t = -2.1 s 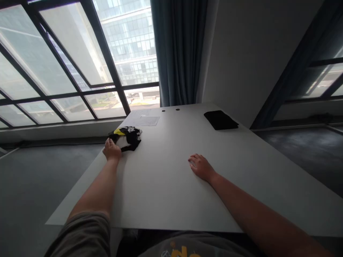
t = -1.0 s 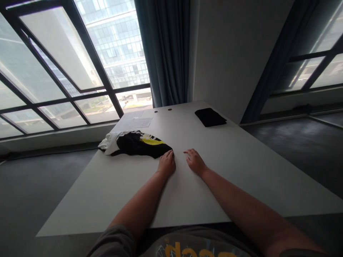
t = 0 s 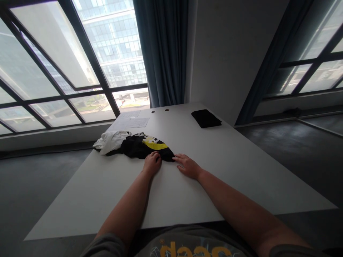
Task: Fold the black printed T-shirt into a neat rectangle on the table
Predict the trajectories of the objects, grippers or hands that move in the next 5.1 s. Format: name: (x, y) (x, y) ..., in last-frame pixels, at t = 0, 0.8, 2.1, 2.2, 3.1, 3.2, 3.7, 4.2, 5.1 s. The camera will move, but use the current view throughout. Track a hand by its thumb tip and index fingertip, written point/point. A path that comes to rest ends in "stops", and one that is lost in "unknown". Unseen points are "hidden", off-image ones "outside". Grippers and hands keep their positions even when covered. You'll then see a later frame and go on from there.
black printed T-shirt: (146, 147) (147, 148) (149, 147) (150, 146) (150, 145) (152, 146) (154, 149) (152, 149) (170, 157)
left hand: (160, 158)/(161, 157) (160, 160)/(161, 159) (161, 161)/(162, 161) (161, 161)/(162, 161) (163, 160)/(164, 159) (165, 160)/(166, 161) (166, 168)/(169, 157) (156, 160)/(156, 161) (148, 159)/(150, 158)
right hand: (179, 166)/(172, 159) (178, 164)/(173, 156) (203, 125)/(204, 123) (204, 125)/(205, 122) (204, 127)/(206, 125) (203, 129)/(206, 127) (184, 157)/(177, 150) (177, 159)/(175, 160) (195, 149)/(191, 149)

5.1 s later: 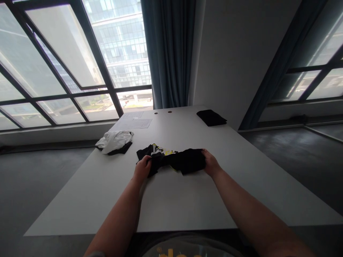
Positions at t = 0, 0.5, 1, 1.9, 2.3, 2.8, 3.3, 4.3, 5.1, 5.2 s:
black printed T-shirt: (171, 160) (182, 178) (175, 174) (181, 174) (179, 177) (179, 185) (173, 160) (175, 158) (175, 154) (175, 155)
left hand: (150, 160)/(151, 160) (145, 183)/(144, 180) (131, 158)/(133, 156) (145, 165)/(146, 163) (152, 168)/(152, 168) (138, 164)/(138, 165) (143, 133)/(142, 132) (158, 144)/(156, 140) (154, 139)/(152, 136) (153, 139)/(151, 137)
right hand: (198, 152)/(194, 152) (207, 172)/(206, 170) (209, 164)/(207, 162) (205, 164)/(202, 163) (197, 172)/(191, 167) (210, 158)/(203, 155) (198, 135)/(197, 129) (194, 137)/(195, 133) (197, 134)/(198, 131) (198, 135)/(198, 131)

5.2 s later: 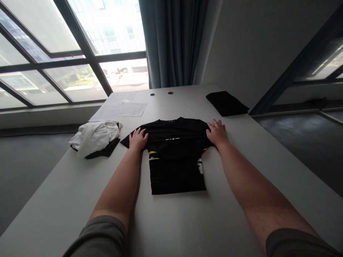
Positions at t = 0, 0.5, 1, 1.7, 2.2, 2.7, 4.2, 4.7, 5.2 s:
black printed T-shirt: (176, 153) (177, 152) (176, 152) (175, 153) (177, 160) (179, 163) (177, 192) (176, 188) (178, 189)
left hand: (148, 132)/(146, 129) (163, 151)/(166, 147) (161, 174)/(167, 164) (161, 170)/(165, 163) (153, 189)/(154, 198) (156, 194)/(168, 183) (127, 219)/(126, 220) (169, 223)/(176, 203) (178, 168)/(177, 155)
right hand: (208, 128)/(208, 122) (200, 138)/(199, 131) (188, 162)/(181, 158) (184, 166)/(183, 164) (201, 176)/(211, 185) (198, 184)/(193, 180) (233, 213)/(230, 208) (196, 204)/(193, 183) (182, 165)/(181, 151)

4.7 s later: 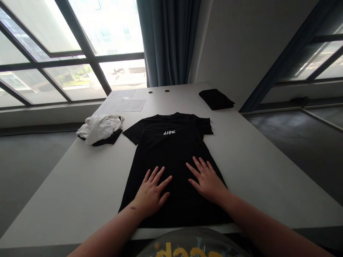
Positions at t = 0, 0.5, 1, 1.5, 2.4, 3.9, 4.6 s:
left hand: (167, 192)/(173, 177) (174, 150)/(173, 141) (174, 131)/(171, 125) (171, 123)/(169, 118) (172, 118)/(169, 113) (168, 116)/(164, 113) (166, 116)/(160, 111)
right hand: (189, 179)/(186, 163) (177, 149)/(177, 138) (177, 127)/(178, 121) (177, 120)/(179, 116) (173, 116)/(175, 112) (173, 117)/(175, 112) unknown

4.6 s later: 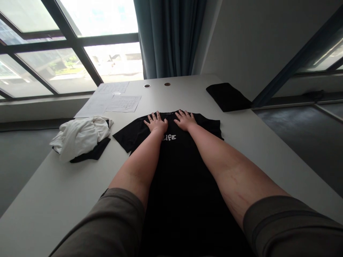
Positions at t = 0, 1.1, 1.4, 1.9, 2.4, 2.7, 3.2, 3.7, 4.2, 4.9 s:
left hand: (165, 119)/(157, 112) (129, 157)/(133, 150) (129, 155)/(134, 148) (127, 153)/(131, 147) (154, 145)/(154, 141) (213, 151)/(208, 141) (218, 156)/(213, 144) (224, 166)/(226, 158) (209, 152)/(208, 145) (218, 160)/(214, 154)

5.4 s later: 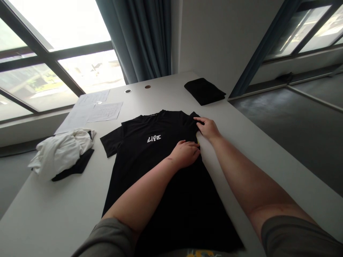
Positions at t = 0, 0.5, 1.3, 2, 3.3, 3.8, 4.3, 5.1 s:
left hand: (200, 152)/(201, 154) (199, 155)/(196, 143) (197, 149)/(192, 136) (206, 159)/(199, 144) (190, 150)/(186, 141) (175, 138)/(169, 131) (171, 134)/(171, 129) (170, 134)/(168, 131)
right hand: (197, 123)/(193, 118) (197, 122)/(194, 118) (198, 121)/(195, 118) (196, 122)/(193, 122) (195, 122)/(192, 120) (188, 125)/(183, 120) (181, 138)/(175, 136) (187, 131)/(183, 125)

